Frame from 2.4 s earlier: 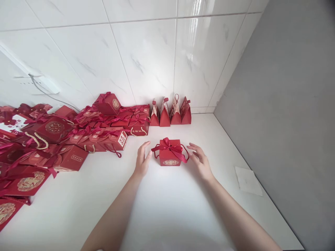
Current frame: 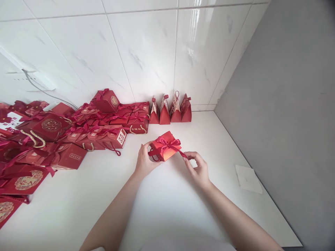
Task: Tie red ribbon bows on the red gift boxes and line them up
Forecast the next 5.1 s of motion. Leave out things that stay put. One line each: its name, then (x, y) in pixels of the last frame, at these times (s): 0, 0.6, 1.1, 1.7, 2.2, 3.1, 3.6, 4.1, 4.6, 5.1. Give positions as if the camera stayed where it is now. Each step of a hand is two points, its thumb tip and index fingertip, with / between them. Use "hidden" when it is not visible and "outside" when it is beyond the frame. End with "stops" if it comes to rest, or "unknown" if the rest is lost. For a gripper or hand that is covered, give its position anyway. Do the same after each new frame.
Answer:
square red gift box with ribbon bow and cord handles: (165, 146) (168, 147) (169, 148) (171, 152) (174, 154) (175, 162) stops
left hand: (164, 160)/(153, 143) (165, 159)/(156, 144) (166, 160)/(157, 144) (167, 163)/(159, 146) (169, 164)/(163, 147) (167, 156)/(166, 161) (171, 153)/(165, 161) (175, 157)/(165, 163) stops
right hand: (186, 160)/(184, 156) (181, 171)/(176, 169) (190, 158)/(189, 153) (187, 158)/(186, 156) (188, 159)/(182, 156) (198, 153)/(188, 153) (186, 160)/(188, 158) (184, 161)/(186, 155) (184, 161)/(185, 161) (186, 169)/(188, 170)

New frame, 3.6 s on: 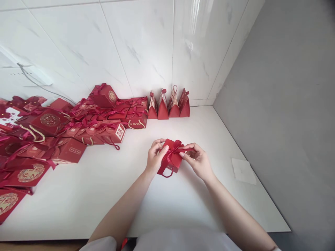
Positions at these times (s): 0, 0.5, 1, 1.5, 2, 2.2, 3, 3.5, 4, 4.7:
square red gift box with ribbon bow and cord handles: (172, 155) (172, 156) (172, 156) (172, 156) (173, 156) (173, 157) (171, 157) (170, 151) (171, 145) (167, 144)
left hand: (167, 147)/(161, 154) (171, 150)/(161, 156) (171, 151)/(162, 156) (172, 150)/(162, 156) (172, 150)/(162, 157) (167, 147)/(165, 155) (160, 153)/(164, 143) (164, 156)/(163, 140) (158, 149)/(154, 139) (152, 146)/(152, 139)
right hand: (182, 153)/(184, 151) (180, 154)/(182, 148) (180, 154)/(181, 154) (182, 161)/(184, 162) (189, 165)/(189, 166) (188, 166)/(189, 167) (190, 157)/(187, 152) (182, 157)/(180, 144) (183, 158)/(181, 150) (189, 149)/(185, 153)

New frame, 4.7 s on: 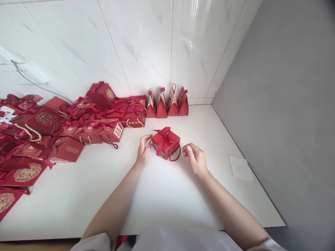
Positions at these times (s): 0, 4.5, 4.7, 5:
red petal-top gift box with ribbon bow: (67, 149) (66, 155) (79, 162) (119, 170)
left hand: (151, 145)/(151, 137) (64, 158)/(34, 161) (75, 169)/(58, 155) (112, 189)/(111, 157)
right hand: (187, 147)/(183, 152) (174, 158)/(171, 157) stops

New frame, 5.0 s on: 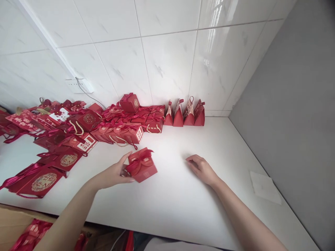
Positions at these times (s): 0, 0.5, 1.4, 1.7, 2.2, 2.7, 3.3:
red petal-top gift box with ribbon bow: (141, 165) (192, 156) (188, 154) (189, 153) (187, 154) (184, 154) (186, 156)
left hand: (136, 179)/(135, 153) (176, 154)/(174, 152) (181, 148)/(181, 147) (182, 148)/(182, 147) (180, 147)/(181, 149) (176, 145)/(174, 152) (179, 147)/(175, 154)
right hand: (189, 163)/(187, 162) (212, 150)/(207, 147) (204, 149)/(201, 150) (203, 151)/(202, 149) (199, 156)/(200, 148) (206, 151)/(206, 148) (176, 173)/(173, 170)

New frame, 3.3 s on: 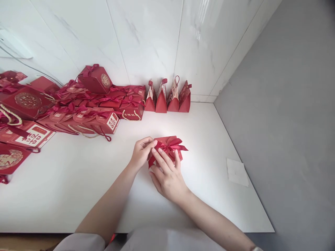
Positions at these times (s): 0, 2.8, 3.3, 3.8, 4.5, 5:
red petal-top gift box with ribbon bow: (165, 152) (165, 157) (165, 157) (165, 157) (161, 154) (158, 154)
left hand: (158, 141)/(153, 149) (160, 141)/(161, 143) (158, 145)/(157, 148) (157, 142)/(161, 139) (153, 146)/(149, 152) (150, 145)/(150, 153)

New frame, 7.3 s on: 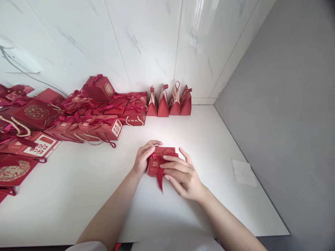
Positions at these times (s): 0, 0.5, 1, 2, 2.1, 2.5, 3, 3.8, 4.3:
left hand: (154, 147)/(158, 156) (162, 153)/(154, 157) (165, 162)/(154, 159) (166, 158)/(157, 158) (166, 158)/(157, 158) (166, 166)/(157, 159) (167, 168)/(161, 160) (162, 155)/(154, 162) (160, 152)/(152, 160)
right hand: (168, 175)/(160, 173) (177, 183)/(174, 185) (176, 159)/(176, 161) (162, 195)/(166, 206) (160, 195)/(166, 206) (183, 174)/(180, 180) (174, 166)/(176, 171) (176, 160)/(179, 170) (175, 161)/(177, 170)

